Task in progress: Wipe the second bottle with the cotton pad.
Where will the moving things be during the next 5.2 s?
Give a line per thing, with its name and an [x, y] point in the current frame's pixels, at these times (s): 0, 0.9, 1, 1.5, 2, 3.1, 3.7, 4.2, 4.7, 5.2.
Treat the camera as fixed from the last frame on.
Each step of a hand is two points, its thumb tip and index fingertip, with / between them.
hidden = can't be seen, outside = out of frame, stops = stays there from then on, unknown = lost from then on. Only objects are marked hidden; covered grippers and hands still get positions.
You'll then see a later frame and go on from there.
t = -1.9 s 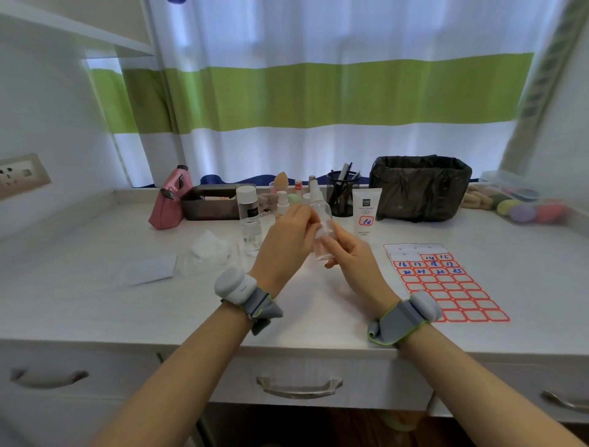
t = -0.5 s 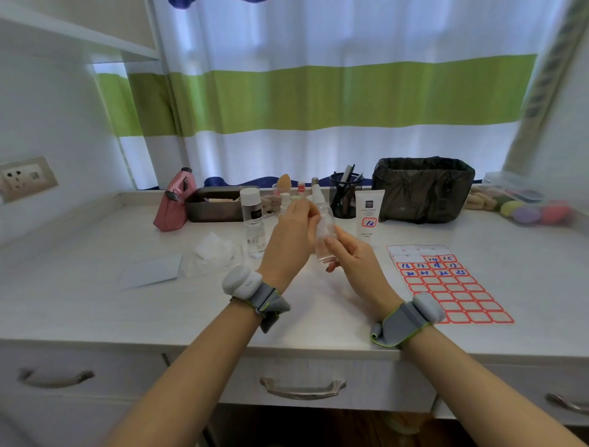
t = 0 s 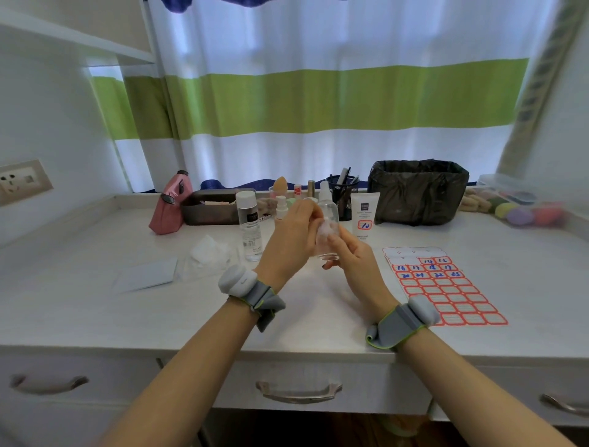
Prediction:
left hand: [320, 217]/[319, 216] [319, 230]/[321, 229] [316, 223]/[318, 222] [313, 229]/[316, 228] [315, 231]/[318, 230] [315, 217]/[315, 216] [309, 222]/[313, 220] [312, 219]/[317, 217] stops
right hand: [329, 233]/[322, 222] [327, 237]/[324, 225] [326, 237]/[320, 224] [327, 234]/[321, 220] [325, 236]/[317, 226] [324, 238]/[323, 221] [323, 240]/[323, 224] [324, 239]/[322, 222] [318, 240]/[325, 220] [319, 240]/[330, 215]

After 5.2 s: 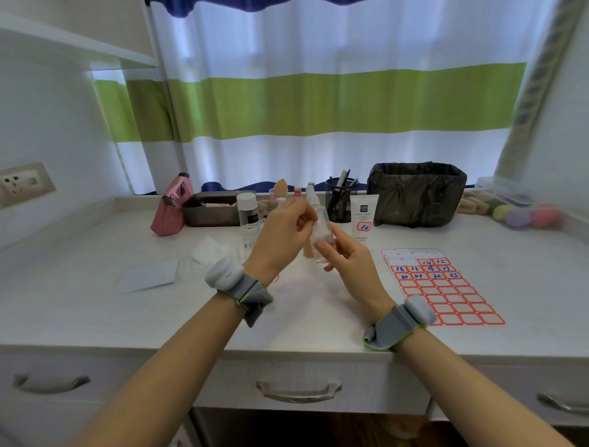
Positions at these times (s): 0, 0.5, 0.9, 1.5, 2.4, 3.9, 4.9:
left hand: [311, 220]/[315, 219] [316, 229]/[320, 229] [317, 230]/[320, 233] [311, 230]/[316, 230] [304, 217]/[310, 216] [316, 232]/[320, 231] [313, 222]/[317, 223]
right hand: [319, 241]/[329, 217] [318, 240]/[330, 215] [319, 241]/[330, 219] [320, 240]/[328, 221] [317, 241]/[315, 224] [323, 242]/[319, 228] [316, 244]/[327, 221]

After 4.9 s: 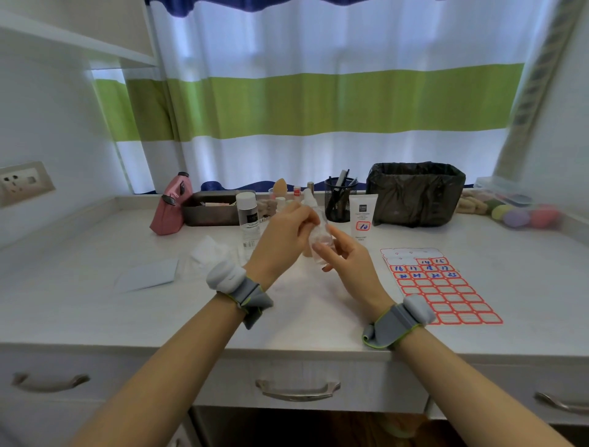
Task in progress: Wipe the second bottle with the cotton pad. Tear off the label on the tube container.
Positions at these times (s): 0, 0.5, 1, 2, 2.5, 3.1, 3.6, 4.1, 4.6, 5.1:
clear spray bottle: [320, 226] [318, 226] [320, 229] [335, 221] [335, 230] stops
white cotton pad: [319, 232] [293, 227] [267, 292] [267, 300] stops
white cosmetic tube: [362, 218] [362, 218] [362, 218] [362, 218] [362, 218] [361, 221] [364, 214] [330, 217] [324, 224] [327, 227]
red-bordered number label: [363, 226] [363, 226] [363, 226] [363, 226] [363, 226] [361, 228] [362, 222] [326, 225] [322, 232] [324, 236]
left hand: [312, 221]/[316, 222] [289, 234]/[291, 229] [274, 259]/[276, 265] [341, 189]/[338, 189] [338, 197]/[336, 197] [338, 190]/[340, 178] [354, 221]/[352, 201] [328, 229]/[319, 216] [315, 222]/[314, 219] [318, 234]/[313, 231]
right hand: [316, 243]/[326, 220] [317, 242]/[327, 222] [318, 244]/[324, 224] [354, 240]/[372, 217] [356, 241]/[381, 211] [352, 243]/[365, 231] [349, 236]/[361, 227] [315, 241]/[325, 234] [313, 247]/[323, 236] [311, 248]/[320, 239]

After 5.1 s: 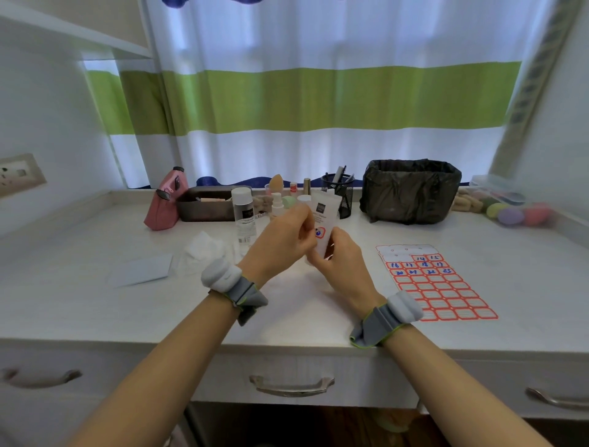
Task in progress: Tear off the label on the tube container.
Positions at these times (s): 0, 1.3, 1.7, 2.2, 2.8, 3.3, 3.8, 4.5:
white cosmetic tube: [323, 223] [271, 227] [275, 226] [276, 226] [274, 227] stops
red-bordered number label: [319, 232] [264, 277] stops
white cotton pad: hidden hidden hidden [198, 246] [199, 224] [218, 251] [217, 252] [211, 252]
left hand: [314, 230]/[309, 226] [203, 238]/[204, 236] [215, 251]/[207, 247] [197, 236]/[189, 219] [192, 218]/[200, 211] [226, 257]/[212, 255] [219, 251]/[213, 251] [205, 250]/[205, 249]
right hand: [307, 244]/[316, 235] [264, 253]/[270, 228] [266, 253]/[272, 231] [267, 253]/[272, 235] [265, 254]/[271, 236] stops

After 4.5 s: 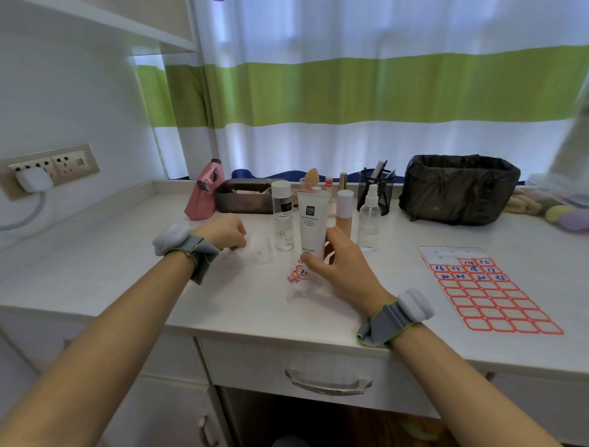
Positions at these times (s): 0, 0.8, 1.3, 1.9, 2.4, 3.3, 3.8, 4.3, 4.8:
white cosmetic tube: [313, 225] [312, 226] [312, 227] [311, 227] [311, 227] [319, 218] [361, 215] [379, 219] [375, 221]
white cotton pad: [248, 243] [250, 245] [248, 245] [249, 245] [252, 247] [260, 229] [358, 233] [372, 226] [377, 237]
left hand: [243, 241]/[242, 241] [249, 234]/[245, 240] [243, 243]/[245, 241] [242, 242]/[243, 238] [238, 242]/[247, 247] [260, 223]/[261, 214] [357, 220]/[361, 216] [366, 223]/[364, 218] [372, 230]/[374, 226]
right hand: [302, 251]/[309, 234] [302, 253]/[309, 235] [301, 253]/[308, 233] [302, 254]/[308, 237] [302, 254]/[308, 239] [308, 244]/[314, 232] [351, 240]/[353, 226] [368, 239]/[372, 222] [370, 241]/[375, 215]

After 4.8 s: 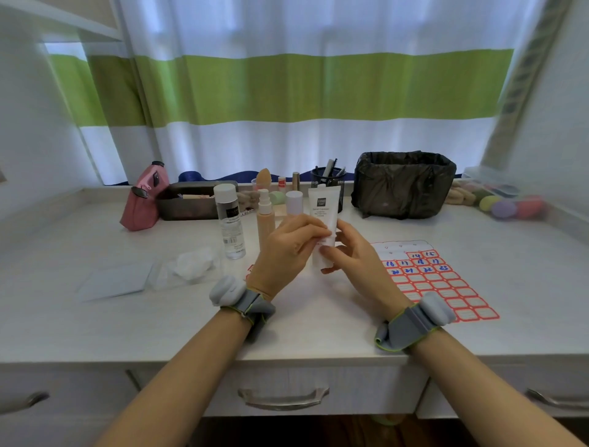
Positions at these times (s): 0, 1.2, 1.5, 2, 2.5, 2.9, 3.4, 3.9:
white cotton pad: [327, 239] [317, 237] [320, 241] [320, 240] [322, 244] [322, 248] stops
left hand: [321, 232]/[323, 227] [306, 228]/[313, 225] [313, 232]/[316, 232] [317, 233]/[314, 230] [320, 238]/[316, 235] [322, 240]/[315, 240] stops
right hand: [321, 243]/[325, 216] [322, 252]/[317, 225] stops

